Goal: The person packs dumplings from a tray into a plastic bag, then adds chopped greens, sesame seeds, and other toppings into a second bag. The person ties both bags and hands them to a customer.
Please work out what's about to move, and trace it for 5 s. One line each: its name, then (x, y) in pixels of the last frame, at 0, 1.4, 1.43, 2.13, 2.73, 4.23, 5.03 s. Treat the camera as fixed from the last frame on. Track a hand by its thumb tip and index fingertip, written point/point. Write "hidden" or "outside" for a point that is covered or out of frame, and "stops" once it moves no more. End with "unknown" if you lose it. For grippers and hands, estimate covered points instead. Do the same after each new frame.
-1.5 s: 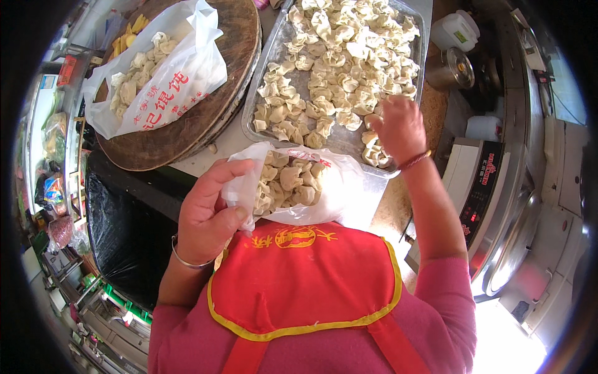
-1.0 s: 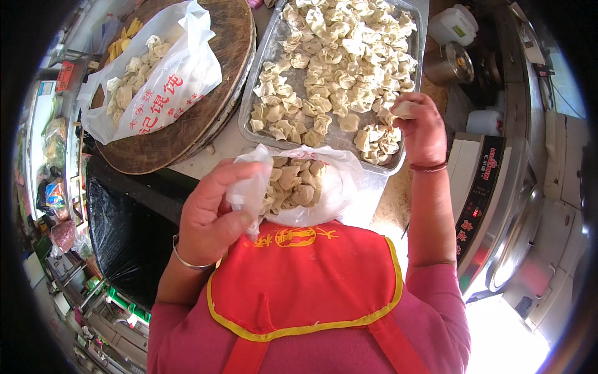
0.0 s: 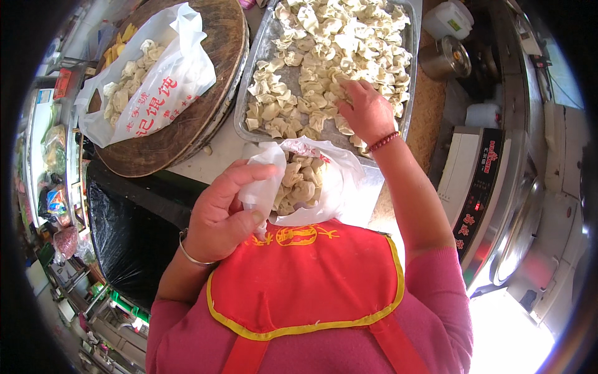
white plastic bag of dumplings: (301, 183) (291, 180) (294, 180) (299, 181) (297, 184) (295, 180) (289, 173)
raw dumpling: hidden hidden hidden hidden (368, 112) (353, 155) hidden
left hand: (257, 214)/(269, 171) (242, 203)/(244, 150) (241, 203)/(243, 149) (251, 206)/(258, 160) (250, 209)/(258, 163) (247, 198)/(247, 147) (242, 201)/(244, 155)
right hand: (346, 104)/(343, 81) (335, 151)/(341, 126) (348, 141)/(357, 119) (379, 139)/(380, 124) (369, 118)/(363, 101) (364, 144)/(348, 135) (335, 89)/(340, 73)

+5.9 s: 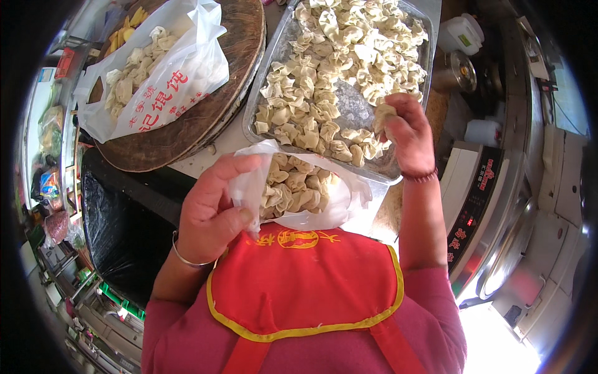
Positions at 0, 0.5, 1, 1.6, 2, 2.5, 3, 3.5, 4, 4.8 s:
raw dumpling: hidden hidden hidden hidden hidden (373, 79) (384, 72) (395, 65) hidden hidden
left hand: (247, 212)/(253, 161) (244, 217)/(245, 162) (247, 212)/(255, 163) (246, 207)/(251, 156) (240, 206)/(240, 156) (246, 209)/(251, 160) (247, 215)/(248, 162) (245, 210)/(253, 161) (249, 213)/(257, 164) (249, 210)/(258, 162)
right hand: (387, 115)/(385, 103) (346, 72)/(333, 63) (343, 76)/(328, 62) (386, 111)/(379, 92) (328, 94)/(328, 76) (377, 72)/(369, 69) (365, 55)/(365, 46) (393, 51)/(394, 44) (349, 93)/(343, 91) (363, 75)/(360, 67)

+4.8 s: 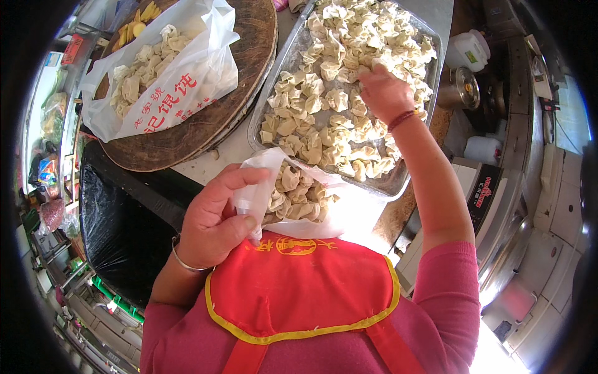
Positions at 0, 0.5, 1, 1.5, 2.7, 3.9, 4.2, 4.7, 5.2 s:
white plastic bag of dumplings: (302, 196) (303, 197) (290, 203) (310, 209) (202, 304) outside outside outside outside
white dumpling bag with red lettering: (163, 73) (163, 73) (163, 73) (163, 73) (173, 68) (181, 342) (188, 359) outside outside
left hand: (251, 221)/(264, 174) (254, 221)/(266, 176) (247, 225)/(250, 171) (259, 239)/(272, 229) outside outside outside outside outside
right hand: (370, 90)/(367, 81) (374, 98)/(371, 84) (327, 192)/(334, 168) (367, 201)/(374, 195) (208, 12)/outside unknown

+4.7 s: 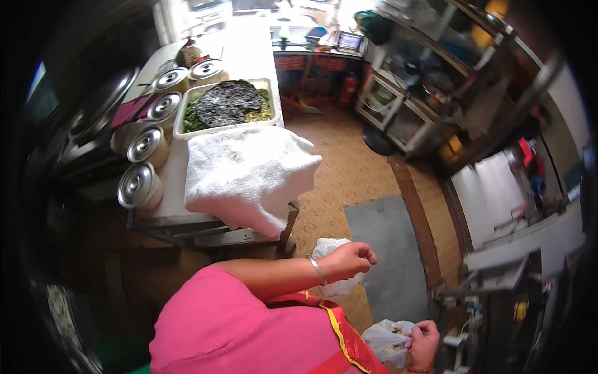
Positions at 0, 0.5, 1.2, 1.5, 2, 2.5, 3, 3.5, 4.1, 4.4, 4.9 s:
white plastic bag of dumplings: (336, 266) (355, 169) (319, 64) (283, 41) (236, 40) (230, 47) stops
white dumpling bag with red lettering: (388, 341) (417, 176) (372, 60) (316, 20) (250, 28) stops
left hand: (371, 267)/(373, 263) (392, 135)/(389, 130) (326, 26)/(318, 22) (276, 8)/(268, 5) (229, 22)/(221, 21) (226, 45)/(217, 42) outside (381, 1)/(393, 5) outside outside outside
right hand: (413, 330)/(414, 329) (437, 162)/(440, 164) (367, 43)/(368, 44) outside/(308, 1) (242, 12)/(238, 13) (264, 21)/(264, 21) (340, 59)/(339, 61) (375, 92)/(373, 94) (387, 113)/(385, 117) (383, 116)/(382, 120) (379, 108)/(377, 112)

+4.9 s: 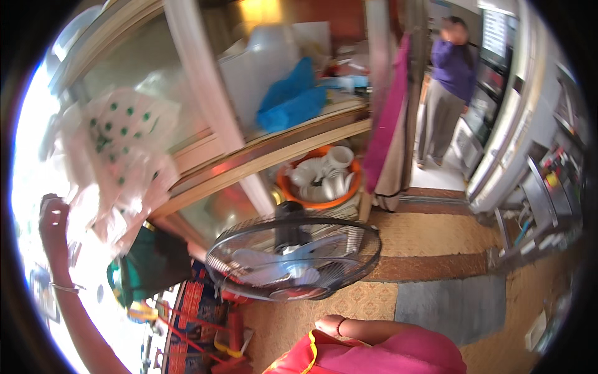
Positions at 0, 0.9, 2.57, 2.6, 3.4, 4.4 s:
empty clear plastic bag: (75, 201) outside hidden hidden hidden hidden
left hand: (67, 209)/(66, 207) outside unknown
right hand: (318, 330)/(320, 330) outside unknown

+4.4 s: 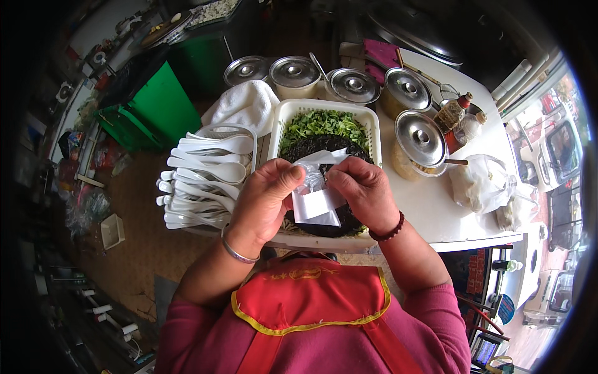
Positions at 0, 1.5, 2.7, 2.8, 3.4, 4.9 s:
empty clear plastic bag: (316, 187) (273, 231) (236, 225) (236, 225) (238, 230) (229, 207)
round dried seaweed sheet: (327, 182) (342, 168) (316, 218) stops
handful of chopped greens: hidden hidden (344, 112) (334, 138) (326, 133) hidden
left hand: (299, 170)/(297, 173) (229, 196)/(228, 179) (192, 199)/(189, 186) (193, 199)/(191, 186) (204, 204)/(202, 193) (183, 173)/(185, 161)
right hand: (328, 177)/(327, 180) (379, 139)/(377, 132) (342, 118)/(345, 102) (346, 127)/(341, 115) (322, 140)/(331, 125) (328, 135)/(326, 111)

